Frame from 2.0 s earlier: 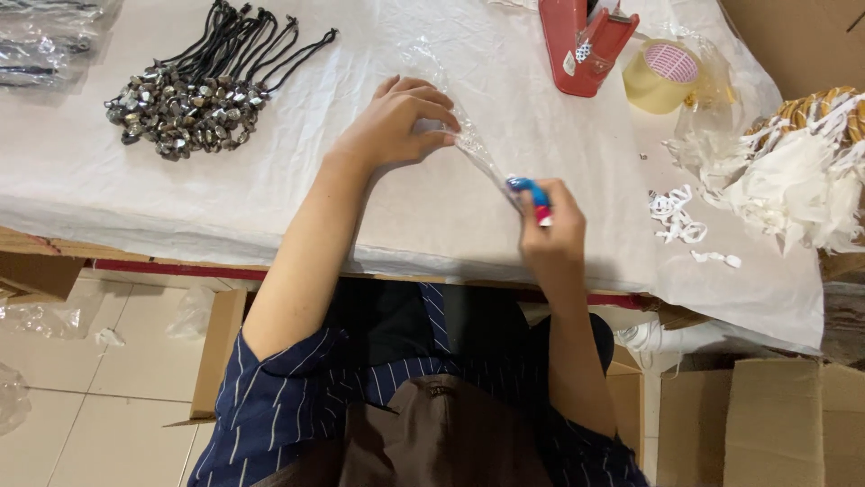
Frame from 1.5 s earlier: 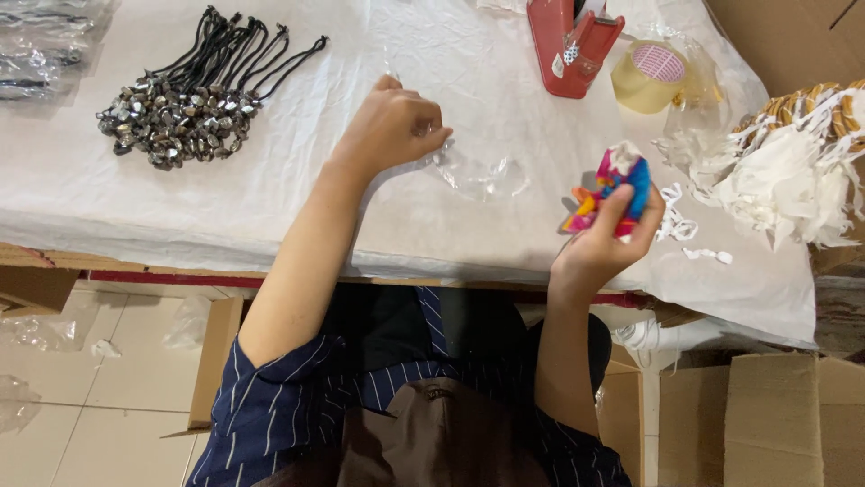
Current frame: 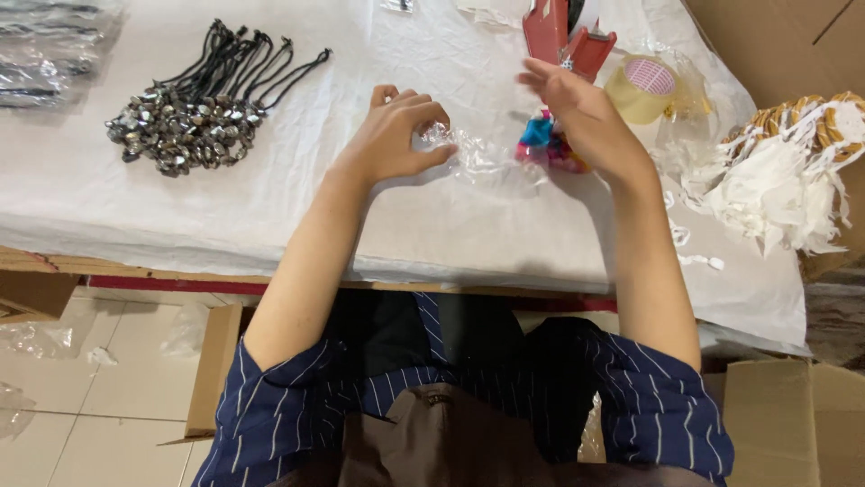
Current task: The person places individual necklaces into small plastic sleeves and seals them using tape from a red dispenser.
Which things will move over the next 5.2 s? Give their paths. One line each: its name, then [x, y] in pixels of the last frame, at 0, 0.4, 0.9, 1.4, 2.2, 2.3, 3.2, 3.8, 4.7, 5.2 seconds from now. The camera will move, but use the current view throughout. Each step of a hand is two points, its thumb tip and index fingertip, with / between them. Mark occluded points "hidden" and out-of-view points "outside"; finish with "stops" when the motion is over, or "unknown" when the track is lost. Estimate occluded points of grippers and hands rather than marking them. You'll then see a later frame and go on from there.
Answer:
clear plastic sleeve: [457, 143] [404, 102] [394, 108] stops
beaded necklace with black cord: [264, 108] [264, 108] [264, 108] [264, 108] [270, 111] [271, 112] [368, 48] [413, 67] [400, 96] [409, 83]
left hand: [453, 150]/[443, 135] [401, 111]/[421, 101] [392, 104]/[401, 92] [416, 117]/[401, 85] [423, 134]/[418, 96] [423, 134]/[418, 97] [425, 120]/[412, 79] [396, 66]/[395, 58] stops
right hand: [554, 77]/[525, 62] [482, 135]/[479, 118] [422, 195]/[426, 178] [427, 222]/[413, 195] [331, 84]/[315, 93] [314, 95]/[314, 88] outside/[387, 3] [469, 46]/[470, 53] [413, 79]/[410, 47] [393, 78]/[383, 73]

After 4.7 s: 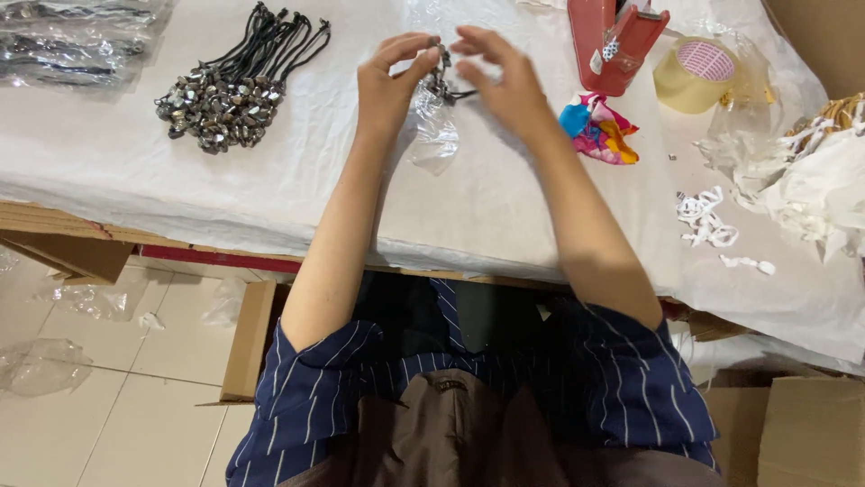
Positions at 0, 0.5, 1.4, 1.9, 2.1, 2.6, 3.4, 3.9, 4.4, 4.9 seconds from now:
clear plastic sleeve: [432, 115] [432, 115] [432, 115] [432, 115] [432, 115] [432, 115] [455, 81] [494, 62] [523, 45] [477, 63]
beaded necklace with black cord: [441, 84] [451, 70] [416, 83] [405, 105] [420, 101] [458, 72] [475, 77] [492, 77] [501, 75] [490, 84]
left hand: [438, 53]/[436, 40] [433, 49]/[432, 40] [381, 30]/[386, 33] [344, 38]/[354, 36] [383, 30]/[387, 32] [431, 43]/[430, 36] [475, 158]/[459, 130] [454, 123]/[468, 122] [431, 125]/[463, 115] [465, 120]/[459, 117]
right hand: [455, 66]/[454, 32] [434, 65]/[424, 59] [424, 91]/[433, 120] [439, 112]/[451, 135] [424, 78]/[424, 39] [431, 65]/[419, 55] [472, 80]/[471, 100] [484, 79]/[482, 102] [492, 76]/[489, 98] [480, 85]/[484, 107]

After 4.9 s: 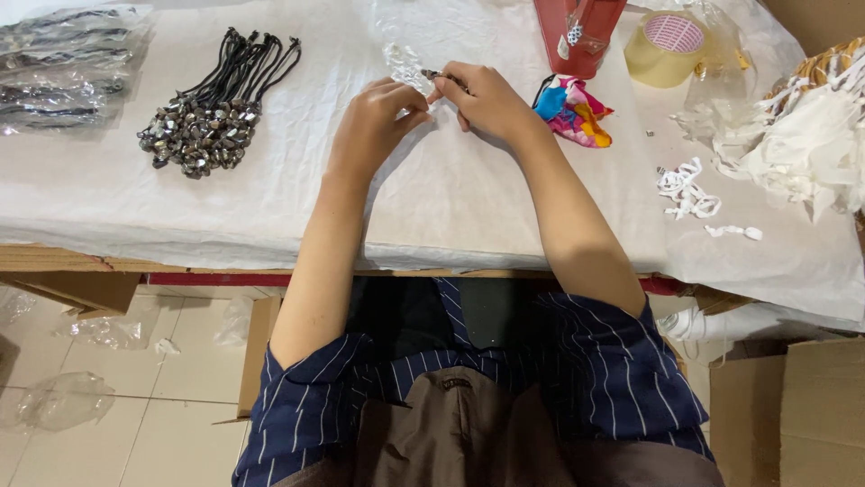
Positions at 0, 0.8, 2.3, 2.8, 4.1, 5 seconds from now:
clear plastic sleeve: [401, 58] [310, 90] [311, 100] [303, 108] [303, 105] [295, 117]
beaded necklace with black cord: [443, 78] [417, 86] [480, 33] [453, 60] [430, 77] [437, 82]
left hand: [429, 116]/[422, 114] [410, 82]/[400, 84] [403, 69]/[399, 66] [408, 73]/[404, 71] [420, 83]/[411, 82] [417, 87]/[409, 88]
right hand: [437, 80]/[445, 101] [422, 87]/[417, 86] [458, 29]/[448, 35] [447, 66]/[455, 47] [434, 78]/[439, 68] [424, 86]/[437, 70]

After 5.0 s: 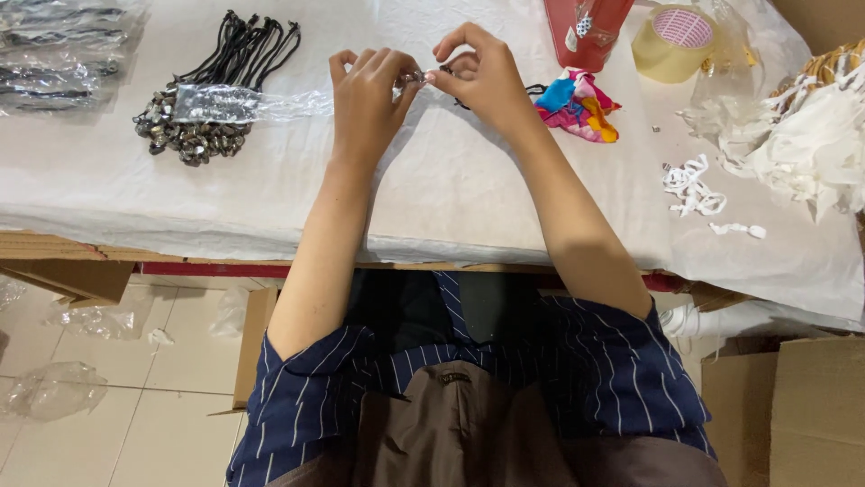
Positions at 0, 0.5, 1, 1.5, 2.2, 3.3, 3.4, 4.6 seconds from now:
clear plastic sleeve: [297, 104] [297, 107] [302, 116] [298, 106] [297, 106] [298, 105] [301, 102] [317, 116]
beaded necklace with black cord: [441, 72] [442, 53] [434, 55] [434, 61] [438, 56] [423, 76] [421, 78] [424, 32]
left hand: [421, 76]/[412, 77] [408, 71]/[413, 63] [439, 86]/[417, 73] [424, 71]/[411, 58] [422, 76]/[415, 67] [429, 87]/[418, 71] [427, 84]/[418, 71] [417, 51]/[413, 53]
right hand: [428, 75]/[441, 59] [437, 56]/[438, 43] [436, 60]/[446, 45] [432, 66]/[430, 49] [428, 65]/[426, 44] [424, 79]/[424, 68] [423, 78]/[418, 68] [434, 37]/[448, 4]

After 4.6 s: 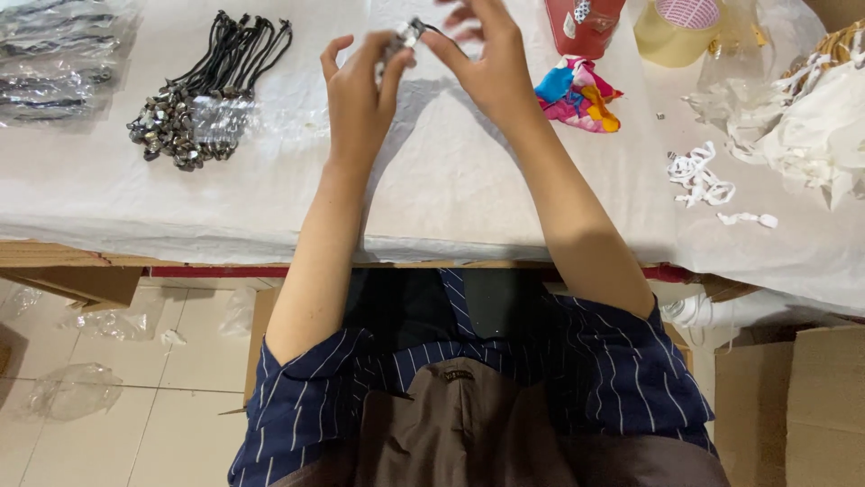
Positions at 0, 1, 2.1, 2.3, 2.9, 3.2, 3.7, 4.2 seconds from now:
clear plastic sleeve: [308, 119] [402, 78] outside [336, 6] [356, 19] [358, 29] [373, 15] [358, 13]
beaded necklace with black cord: [414, 28] outside [450, 1] [438, 20] [444, 33] [455, 20] [453, 21] [446, 29]
left hand: [407, 48]/[403, 51] outside outside [417, 15]/outside [443, 36]/[439, 16] [447, 40]/[444, 11] [447, 51]/[444, 18] [452, 50]/[441, 19]
right hand: [424, 33]/outside [442, 16]/[436, 20] [446, 16]/outside [428, 36]/[446, 5] [445, 37]/[444, 25] [456, 23]/[462, 16] [456, 20]/[464, 12] [455, 28]/[462, 24]

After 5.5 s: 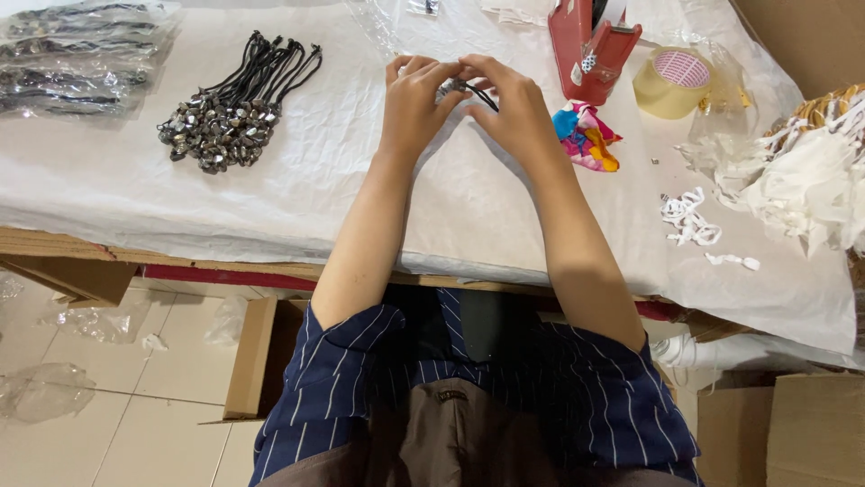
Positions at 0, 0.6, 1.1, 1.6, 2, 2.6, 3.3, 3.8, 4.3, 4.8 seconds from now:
clear plastic sleeve: [388, 43] [387, 35] [413, 44] [449, 55] [450, 38] [376, 39] [384, 56] [376, 44] [393, 50] outside
beaded necklace with black cord: [457, 85] [452, 59] [446, 29] outside outside [453, 66] [451, 81] [444, 79] [474, 86] outside
left hand: [464, 90]/[464, 70] [447, 67]/[455, 51] unknown
right hand: [470, 108]/[460, 60] [482, 51]/[477, 45] [540, 23]/[524, 29] [463, 82]/[461, 76] [485, 72]/[488, 70] [472, 84]/[481, 40] [453, 90]/[448, 82] [456, 97]/[446, 71] [459, 78]/[460, 68] [527, 29]/[507, 31]

